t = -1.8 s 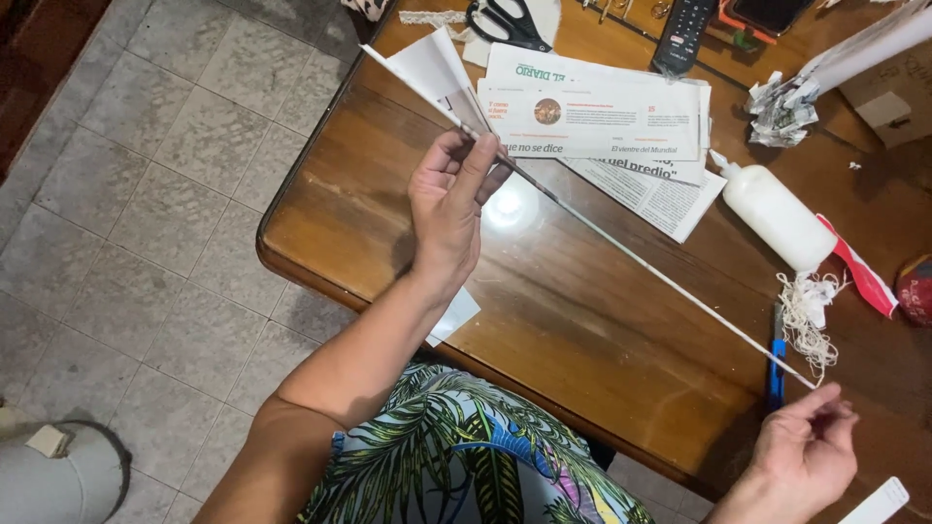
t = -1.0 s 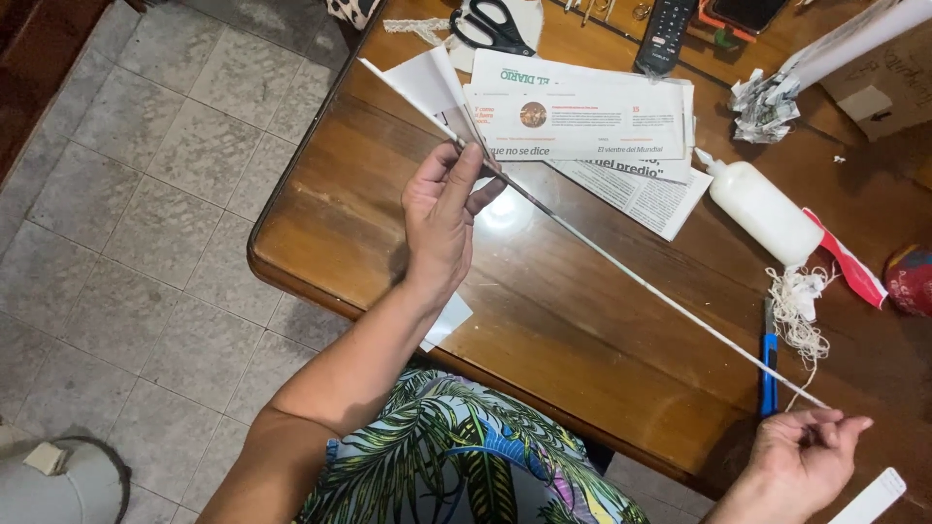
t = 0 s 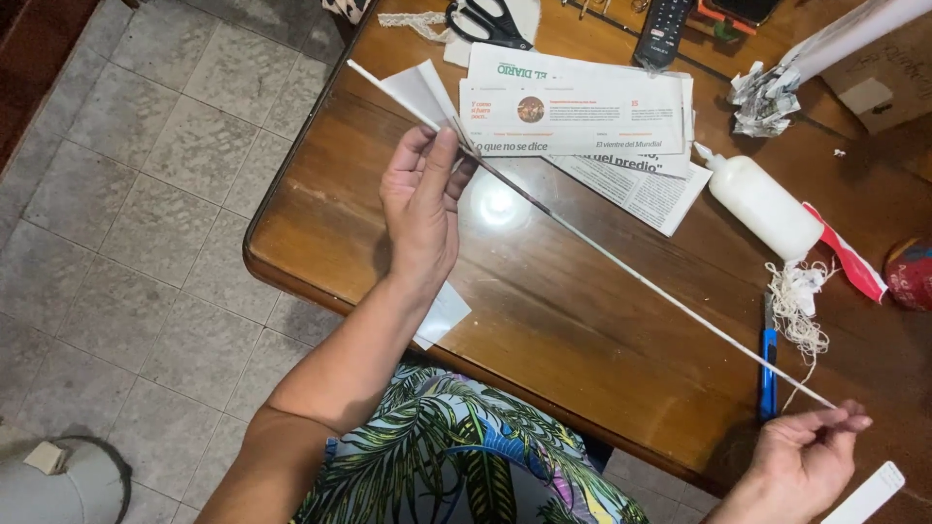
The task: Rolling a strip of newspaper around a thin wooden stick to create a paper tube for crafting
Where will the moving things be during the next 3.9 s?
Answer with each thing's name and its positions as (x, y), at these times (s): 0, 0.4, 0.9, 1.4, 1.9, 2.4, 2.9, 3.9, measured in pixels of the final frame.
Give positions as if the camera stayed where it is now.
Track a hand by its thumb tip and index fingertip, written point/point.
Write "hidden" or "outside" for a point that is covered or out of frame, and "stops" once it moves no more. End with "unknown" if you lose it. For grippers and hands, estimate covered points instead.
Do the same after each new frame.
rolled newspaper tube: (594, 243) (601, 252) (605, 251) (620, 255) (621, 256) (627, 265) (610, 275) (568, 327)
white glue bottle: (763, 207) (763, 207) (763, 207) (763, 207) (763, 207) (763, 207) (763, 207) (780, 198)
left hand: (446, 139)/(443, 132) (457, 142)/(450, 135) (449, 136)/(455, 144) (460, 140)/(455, 141) (450, 134)/(452, 140) (450, 135)/(454, 143) (465, 158)/(471, 168) (492, 222)/(495, 212)
right hand: (854, 418)/(854, 409) (877, 424)/(864, 437) (873, 423)/(873, 426) (870, 425)/(883, 426) (878, 428)/(890, 432) (903, 444)/(895, 449) (856, 446)/(868, 456) (765, 233)/(801, 212)

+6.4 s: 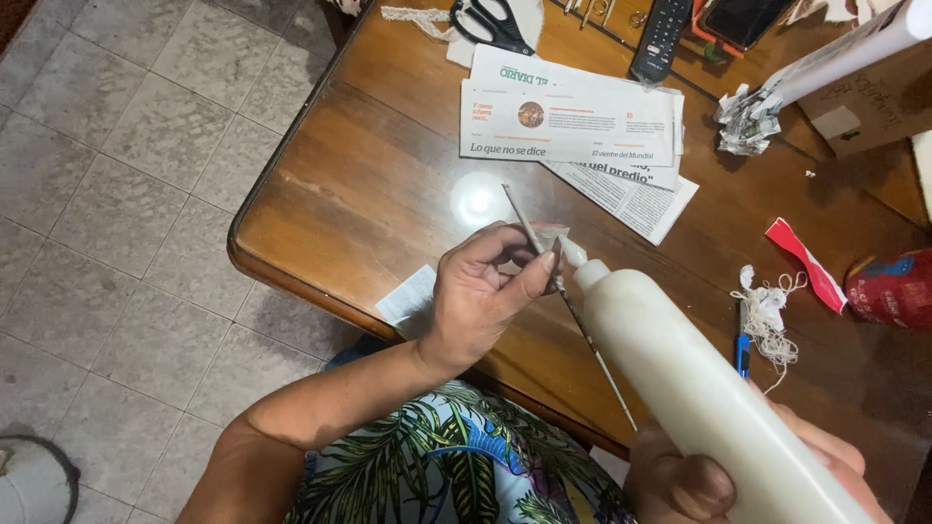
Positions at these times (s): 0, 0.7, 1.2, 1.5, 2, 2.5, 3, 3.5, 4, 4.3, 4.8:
rolled newspaper tube: (574, 313) (579, 315) (581, 316) (579, 312) (569, 341) (557, 303) (601, 333) (603, 325) (604, 335) stops
white glue bottle: (706, 400) (717, 400) (721, 399) (700, 399) (737, 282) (764, 317) stops
left hand: (552, 265)/(558, 243) (562, 261)/(565, 251) (566, 261)/(571, 255) (564, 268)/(567, 254) (499, 239)/(504, 224) (473, 209)/(472, 202) (483, 208)/(481, 201) (499, 218)/(501, 207) (490, 216)/(495, 207) (489, 210)/(491, 209) (486, 209)/(490, 212)
right hand: (760, 452)/(735, 455) (771, 410)/(721, 498) (795, 421)/(730, 492) (787, 430)/(716, 489) (786, 302)/(768, 295) (724, 365)/(699, 329) (620, 369)/(635, 362) (646, 371)/(645, 356) (634, 384)/(638, 366) (635, 379)/(649, 365) (630, 384)/(655, 374)

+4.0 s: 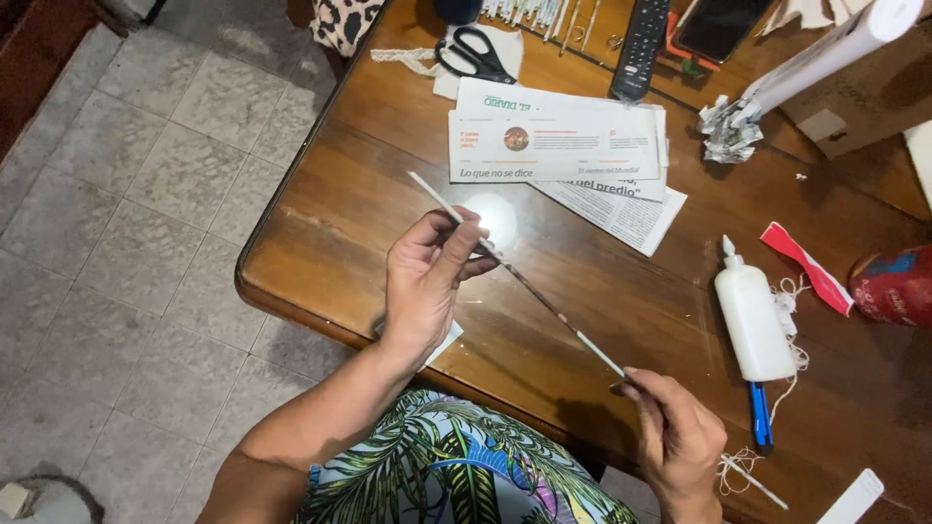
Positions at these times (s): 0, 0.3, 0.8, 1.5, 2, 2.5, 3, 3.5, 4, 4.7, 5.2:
rolled newspaper tube: (590, 344) (594, 345) (593, 346) (596, 347) (605, 347) (621, 357) (605, 347) (608, 351) (606, 348) (595, 342) (468, 265)
left hand: (469, 234)/(474, 226) (468, 228)/(471, 227) (465, 228)/(470, 230) (466, 229)/(473, 234) (469, 233)/(478, 239) (471, 232)/(481, 233) (466, 229)/(477, 228) (472, 233)/(479, 236) (470, 234)/(478, 234) (472, 238)/(484, 222) (267, 152)/(286, 125)
right hand: (628, 392)/(631, 373) (630, 387)/(641, 372) (625, 393)/(649, 381) (632, 392)/(655, 383) (659, 388)/(653, 379) (654, 389)/(664, 382) (644, 390)/(664, 387) (664, 391)/(654, 388) (663, 392)/(655, 387) (646, 387)/(639, 382) (669, 406)/(664, 393)

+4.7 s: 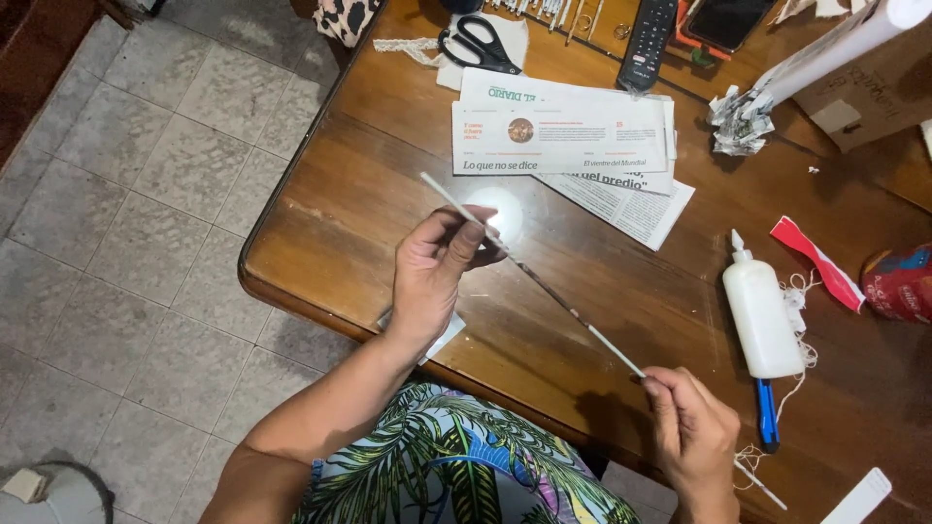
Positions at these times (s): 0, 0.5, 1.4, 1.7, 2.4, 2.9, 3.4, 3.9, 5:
rolled newspaper tube: (600, 336) (472, 258) (436, 188) (451, 173) (560, 190) (494, 179) (461, 175) (174, 111) (553, 165)
left hand: (475, 230)/(488, 215) (267, 142)/(287, 115) (499, 237)/(516, 217) (544, 282)/(562, 263) (546, 285)/(568, 304) (502, 259)/(518, 286) (478, 251)/(496, 276) (198, 145)/(227, 148) (546, 243)/(561, 247)
right hand: (652, 383)/(644, 378) (674, 402)/(670, 389) (609, 371)/(601, 353) (586, 365)/(576, 346) (533, 370)/(524, 365) (521, 369)/(529, 384) (510, 365)/(518, 380) (540, 418)/(536, 411) (590, 355)/(603, 332)

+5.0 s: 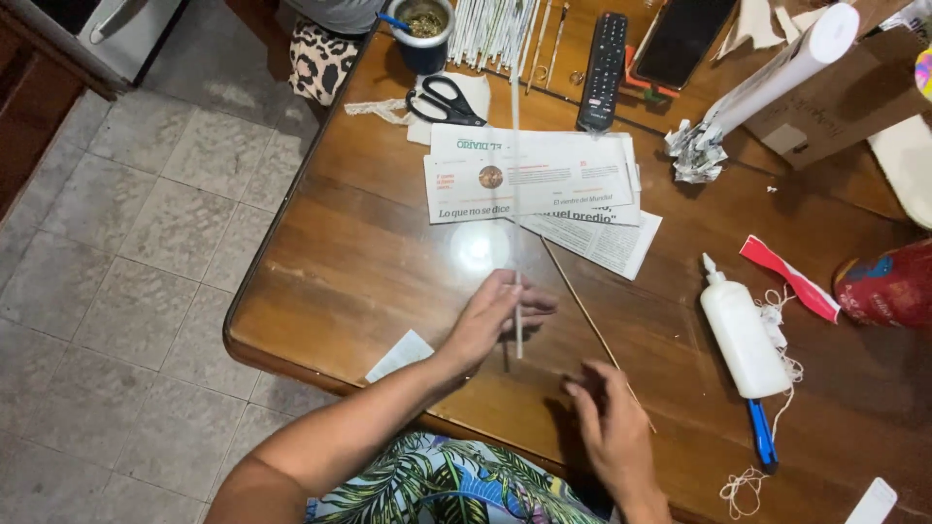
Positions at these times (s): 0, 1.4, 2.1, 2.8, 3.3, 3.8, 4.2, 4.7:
rolled newspaper tube: (517, 211) outside outside outside outside hidden hidden hidden
thin wooden stick: (594, 329) (594, 329) (594, 329) (594, 329) (594, 329) (594, 329) (580, 328) (674, 302)
left hand: (518, 285)/(533, 288) (509, 190)/(516, 190) (510, 190)/(518, 191) (509, 191)/(516, 195) (509, 193)/(515, 193) (530, 219)/(534, 202) (529, 225)/(526, 195) (508, 211)/(504, 208)
right hand: (574, 392)/(585, 366) (504, 62)/(514, 37) (518, 36)/(521, 15) (494, 66)/(501, 53) (503, 48)/(508, 34) (576, 193)/(583, 170) (627, 392)/(640, 377) (715, 391)/(720, 387)

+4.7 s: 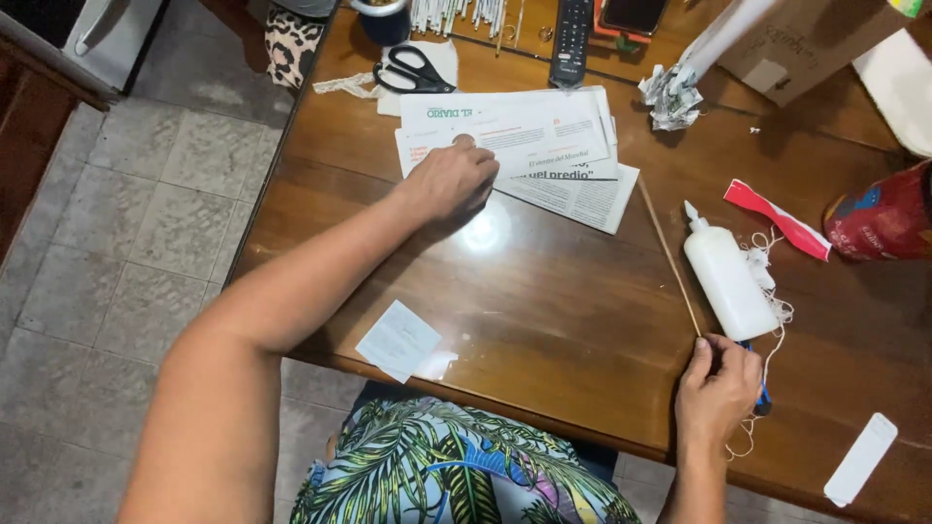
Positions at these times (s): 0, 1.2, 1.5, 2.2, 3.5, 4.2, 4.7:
thin wooden stick: (671, 262) (689, 271) (689, 271) (689, 271) (689, 271) (689, 271) (674, 250)
flat newspaper strip: (507, 146) (546, 299) (544, 306) (547, 271) (413, 257) (423, 242) (417, 250)
left hand: (485, 180)/(481, 177) (529, 300)/(529, 297) (492, 301)/(496, 260) (281, 219)/(303, 207) (417, 262)/(401, 213) (550, 331)/(551, 324) (553, 336)/(556, 326)
right hand: (706, 343)/(712, 339) (547, 314)/(538, 304) (549, 321)/(549, 313) (691, 314)/(718, 338) (597, 336)/(604, 318) (650, 328)/(654, 313) (693, 314)/(704, 317)

